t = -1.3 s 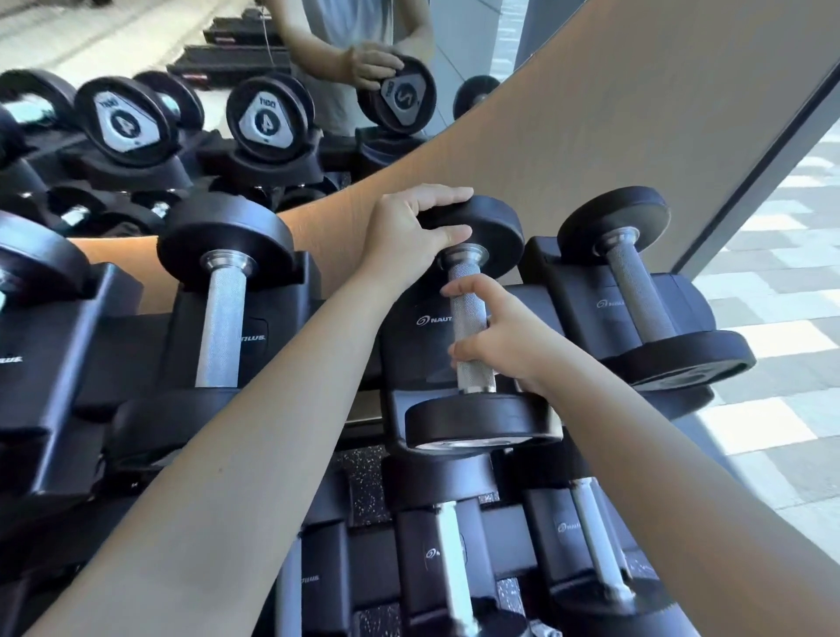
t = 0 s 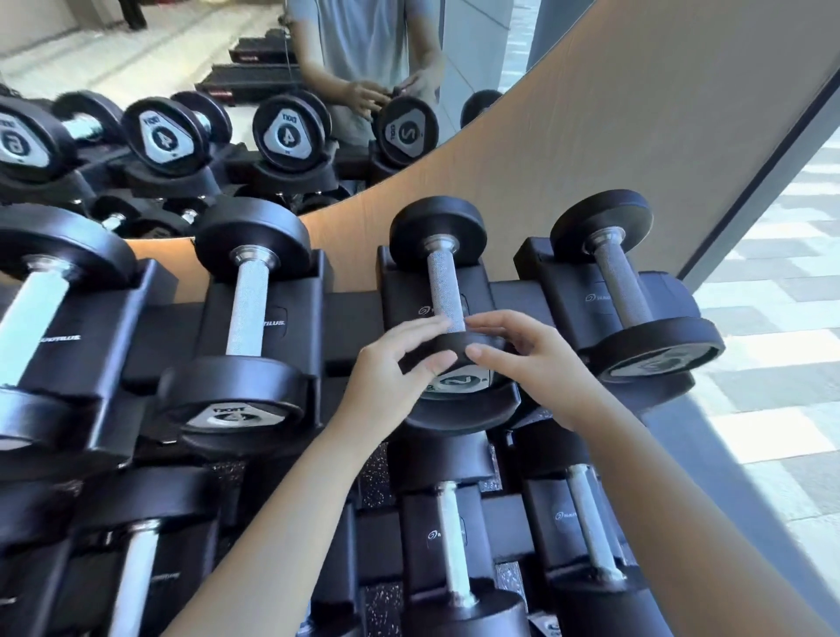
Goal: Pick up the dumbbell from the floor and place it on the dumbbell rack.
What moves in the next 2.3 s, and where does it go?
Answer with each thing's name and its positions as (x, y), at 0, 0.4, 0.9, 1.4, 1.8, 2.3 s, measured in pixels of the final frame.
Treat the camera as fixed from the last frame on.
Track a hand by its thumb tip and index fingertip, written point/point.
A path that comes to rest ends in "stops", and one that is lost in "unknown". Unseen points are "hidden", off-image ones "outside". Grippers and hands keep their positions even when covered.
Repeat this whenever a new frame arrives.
left hand: (452, 358)/(453, 315) (436, 370)/(444, 324) (440, 368)/(447, 325) (427, 346)/(446, 312) (447, 375)/(447, 324) (433, 365)/(438, 324)
right hand: (464, 353)/(460, 324) (478, 373)/(479, 332) (492, 376)/(498, 344) (477, 373)/(482, 342) (478, 369)/(475, 321) (490, 366)/(489, 336)

